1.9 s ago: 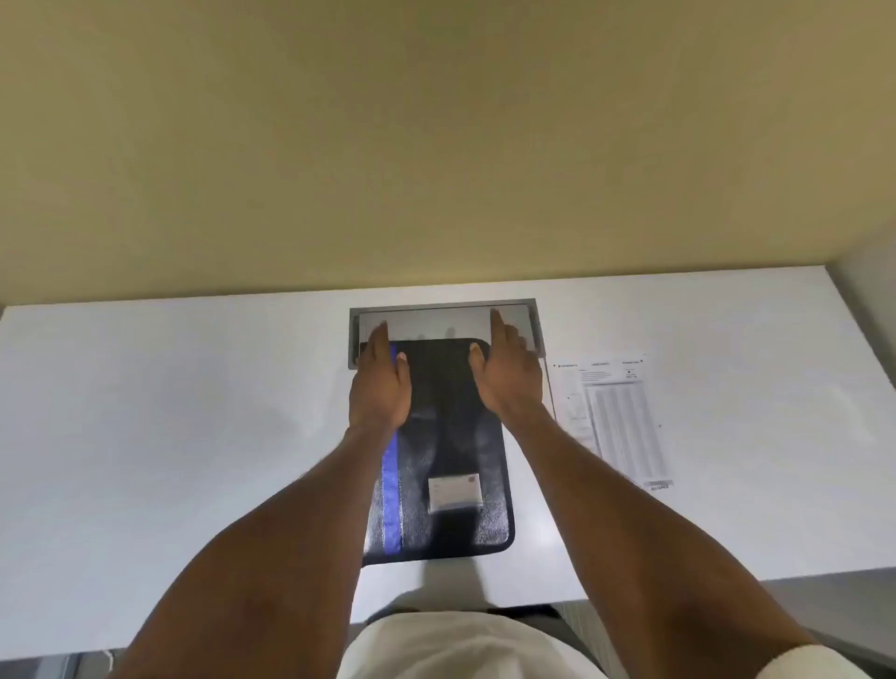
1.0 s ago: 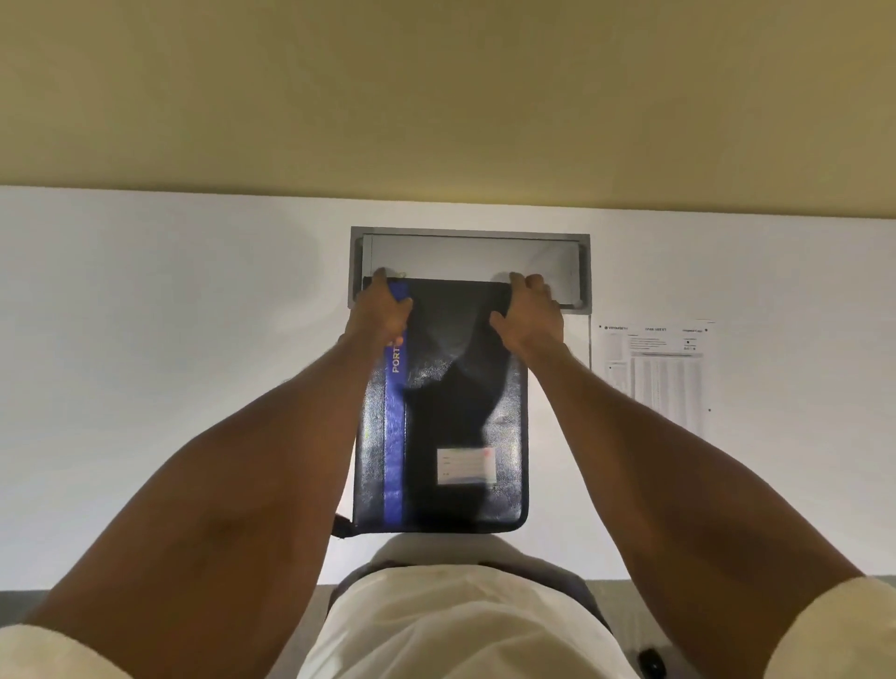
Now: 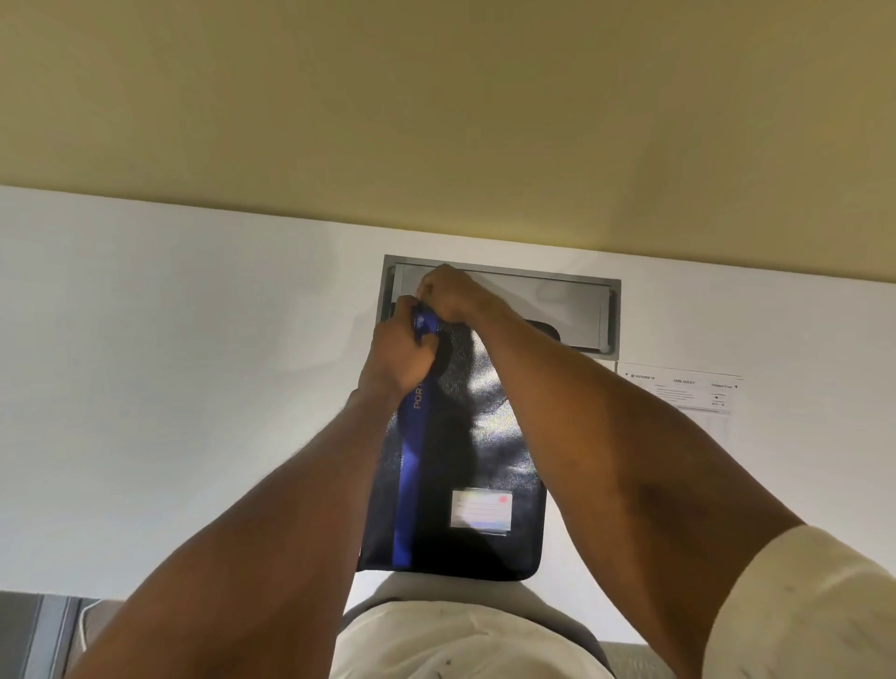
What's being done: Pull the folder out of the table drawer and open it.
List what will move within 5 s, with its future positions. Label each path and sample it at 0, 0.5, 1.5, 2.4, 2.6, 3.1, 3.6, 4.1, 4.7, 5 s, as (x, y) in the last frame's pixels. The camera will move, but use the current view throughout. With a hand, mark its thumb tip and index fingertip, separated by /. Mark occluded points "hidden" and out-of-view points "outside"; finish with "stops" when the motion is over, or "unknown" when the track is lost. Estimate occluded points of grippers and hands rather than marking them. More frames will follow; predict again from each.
left hand: (425, 337)/(425, 318) (425, 340)/(422, 317) (424, 340)/(430, 316) (432, 346)/(425, 307) (463, 394)/(461, 342) (485, 586)/(497, 499) (484, 579)/(491, 503) (483, 584)/(491, 505) (483, 585)/(489, 507) (489, 591)/(492, 510)
right hand: (431, 299)/(429, 309) (433, 305)/(443, 296) (574, 326)/(582, 309) (558, 430)/(556, 422) (557, 427)/(555, 420) (568, 424)/(557, 428) (568, 441)/(561, 432) (559, 517)/(550, 513) (535, 594)/(535, 579) (496, 611)/(495, 595)

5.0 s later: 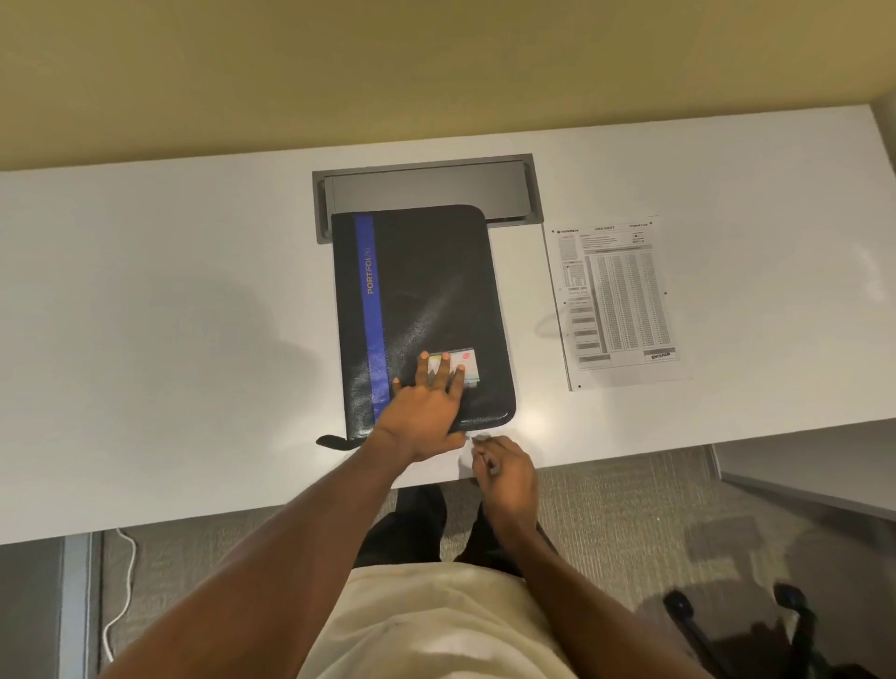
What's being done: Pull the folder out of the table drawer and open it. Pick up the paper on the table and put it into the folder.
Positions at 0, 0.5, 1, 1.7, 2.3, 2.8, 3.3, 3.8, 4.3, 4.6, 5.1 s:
black zip portfolio folder with blue stripe: (421, 318) (429, 313) (425, 312) (402, 314) (340, 336) (342, 340) (340, 338) (343, 335) stops
printed white paper sheets: (615, 302) (615, 302) (615, 302) (615, 302) (615, 302) (615, 302) (615, 302) (615, 302) (600, 306) (600, 308) (592, 319)
left hand: (466, 434)/(456, 368) (476, 427)/(466, 359) (464, 431)/(452, 367) (375, 304)/(357, 266) (141, 338)/(135, 294) (199, 398)/(189, 384) (237, 376)/(188, 351) (468, 310)/(444, 269) (580, 322)/(577, 298) (599, 317)/(560, 287) (598, 302)/(571, 308)
right hand: (477, 451)/(474, 441) (399, 459)/(408, 454) (430, 443)/(428, 437) (403, 340)/(389, 323) (437, 378)/(443, 338) (451, 392)/(452, 355) (459, 379)/(462, 337) (565, 312)/(581, 278) (655, 297)/(670, 277) (671, 299)/(679, 294) (664, 296)/(672, 294)

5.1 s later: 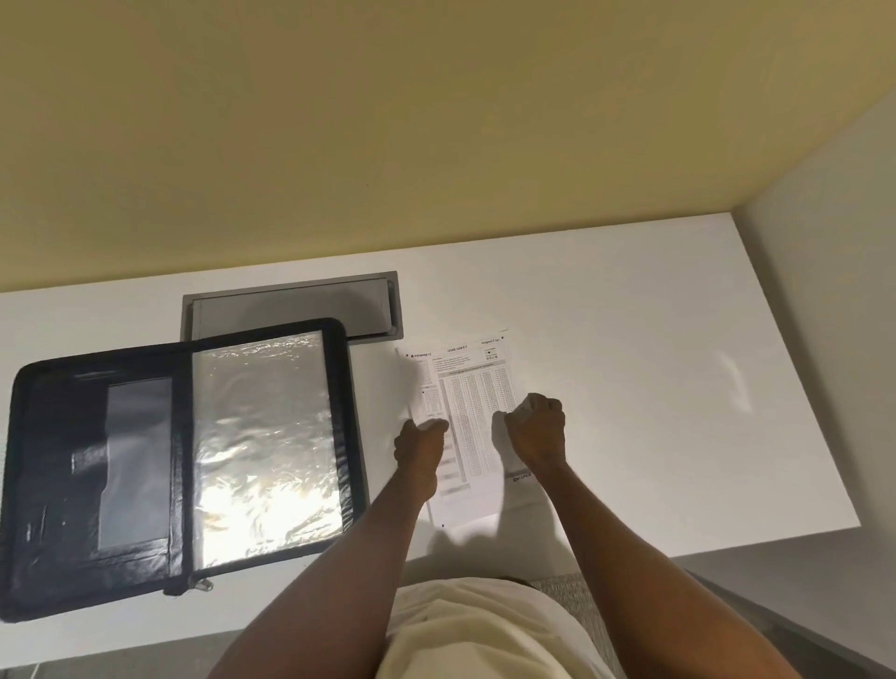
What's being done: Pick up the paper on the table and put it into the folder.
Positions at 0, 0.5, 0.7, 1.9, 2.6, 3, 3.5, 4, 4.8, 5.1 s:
black zip portfolio folder with blue stripe: (183, 461) (183, 461) (183, 461) (183, 461) (183, 461) (183, 461) (179, 463) (191, 476) (195, 486) (202, 482)
printed white paper sheets: (466, 427) (462, 414) (461, 402) (473, 384) (466, 380) (410, 398) (361, 425) (339, 430) (332, 365) (335, 356)
left hand: (444, 424)/(428, 425) (408, 418)/(420, 414) (399, 403)/(412, 392) (431, 391)/(426, 376) (434, 414)/(423, 394) (351, 424)/(357, 410) (190, 464)/(159, 426) (204, 480)/(175, 441) (204, 386)/(206, 366) (216, 381)/(222, 375)
right hand: (509, 418)/(523, 412) (509, 389)/(520, 381) (499, 383)/(492, 364) (496, 395)/(497, 380) (486, 404)/(487, 390) (443, 403)/(440, 385) (376, 440)/(377, 422) (347, 451)/(348, 438) (336, 378)/(333, 373) (336, 366)/(338, 360)

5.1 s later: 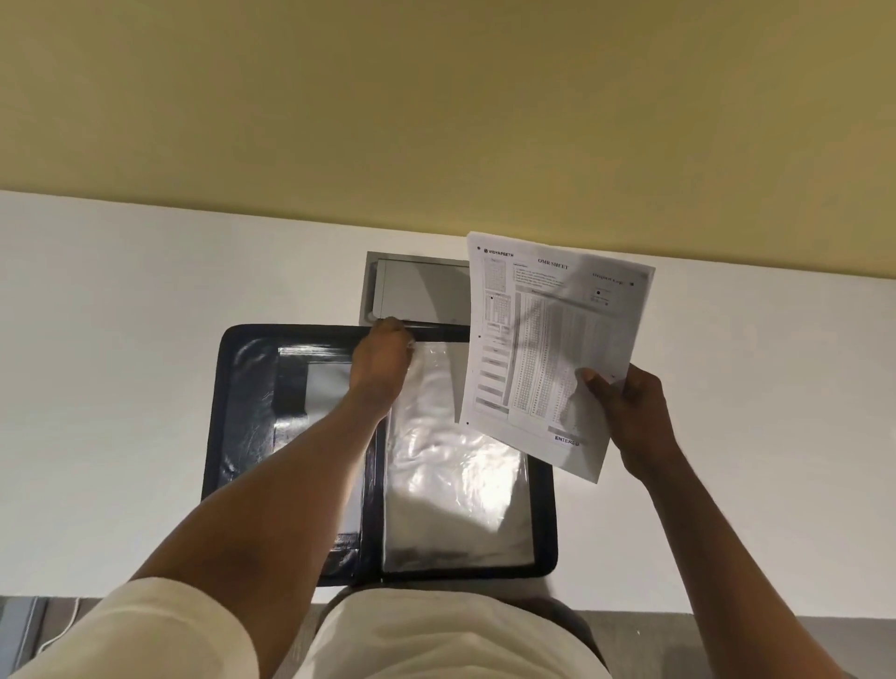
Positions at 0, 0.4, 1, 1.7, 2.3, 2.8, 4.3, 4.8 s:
printed white paper sheets: (549, 353) (542, 322) (543, 295) (541, 263) (480, 263) (457, 264) (429, 268) (440, 284)
left hand: (404, 350)/(404, 344) (399, 350)/(402, 349) (427, 347)/(432, 347) (440, 356)/(434, 351) (512, 402)/(482, 394) (487, 363)/(496, 360) (493, 389)/(505, 380) (498, 367)/(507, 364)
right hand: (587, 371)/(580, 364) (582, 336)/(577, 331) (587, 310)/(581, 306) (586, 278)/(589, 303) (531, 259)/(529, 271) (508, 263)/(501, 263) (463, 264)/(461, 252) (474, 288)/(471, 279)

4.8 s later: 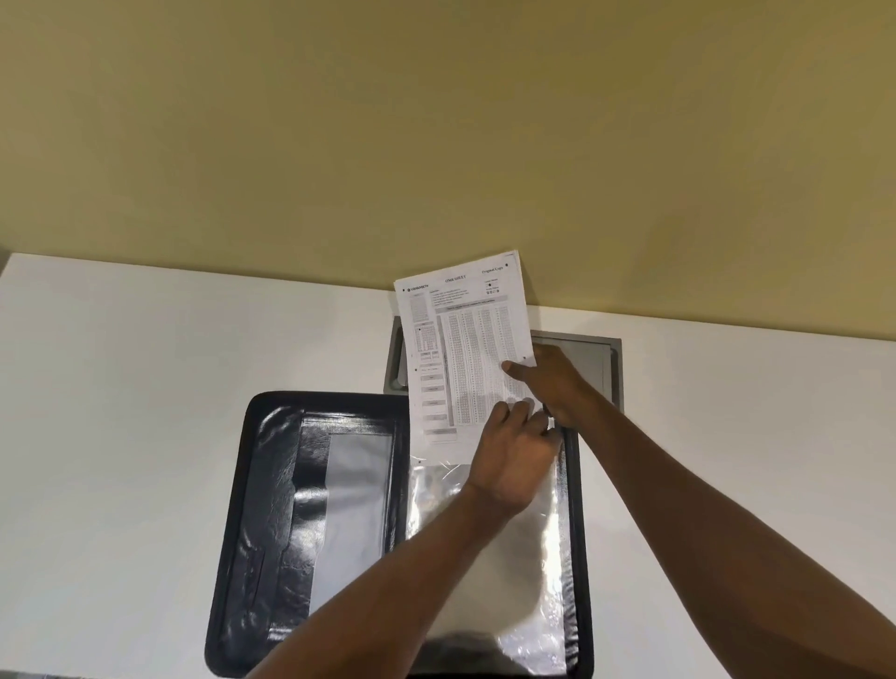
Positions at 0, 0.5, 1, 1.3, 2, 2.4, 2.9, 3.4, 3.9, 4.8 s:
printed white paper sheets: (468, 360) (475, 403) (476, 404) (477, 421) (479, 443) (479, 473) (488, 513) (486, 533) (493, 552) (493, 552)
left hand: (528, 450)/(537, 448) (538, 445)/(551, 445) (548, 423)/(552, 419) (547, 414)/(552, 415) (545, 421)/(549, 419) (546, 425)/(551, 421) (545, 428)/(558, 413) (514, 422)/(517, 410) (457, 429)/(456, 423) (465, 420)/(459, 417)
right hand: (503, 364)/(500, 353) (519, 412)/(512, 399) (537, 367)/(532, 365) (543, 396)/(543, 392) (540, 370)/(545, 366) (542, 373)/(535, 370) (536, 386)/(538, 406) (518, 401)/(528, 425) (544, 426)/(549, 424) (540, 432)/(541, 424)

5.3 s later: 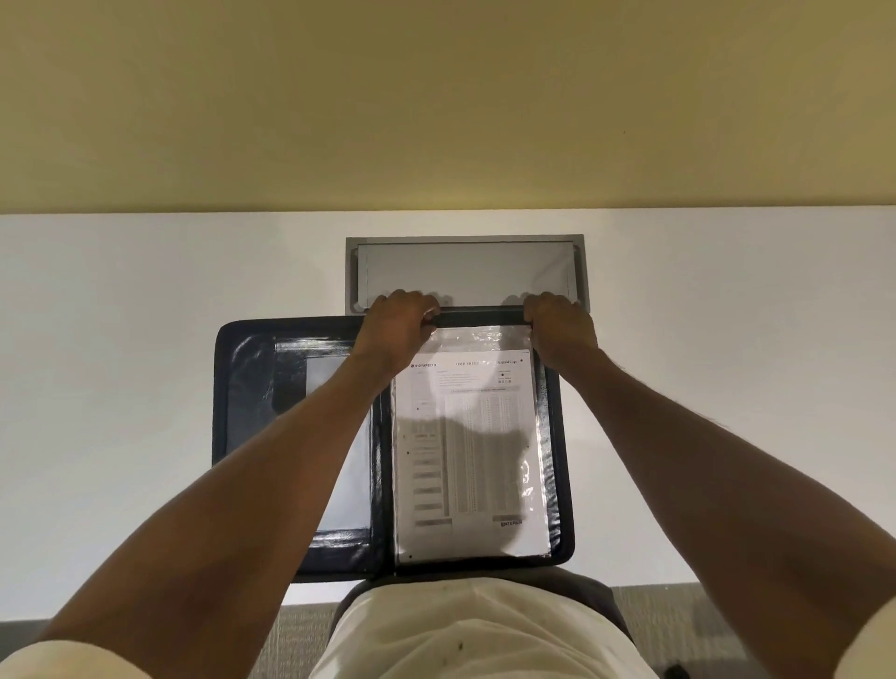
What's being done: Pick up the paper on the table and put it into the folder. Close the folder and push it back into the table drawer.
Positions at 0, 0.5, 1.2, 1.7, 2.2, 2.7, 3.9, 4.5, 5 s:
black zip portfolio folder with blue stripe: (382, 442) (381, 452) (381, 457) (386, 456) (399, 457) (463, 498) (496, 434) stops
left hand: (430, 328)/(434, 313) (375, 365)/(376, 343) (258, 437)/(229, 425) (222, 417)/(207, 421) (227, 399)/(213, 406) (404, 388)/(385, 410) (509, 494)/(512, 432) (460, 515)/(459, 467) (411, 593)/(407, 566)
right hand: (537, 336)/(533, 315) (473, 479)/(473, 446) (521, 516)/(548, 478) (523, 496)/(574, 472) (552, 485)/(587, 462) (382, 541)/(412, 460) (563, 493)/(579, 449) (539, 510)/(556, 476) (416, 590)/(432, 574)

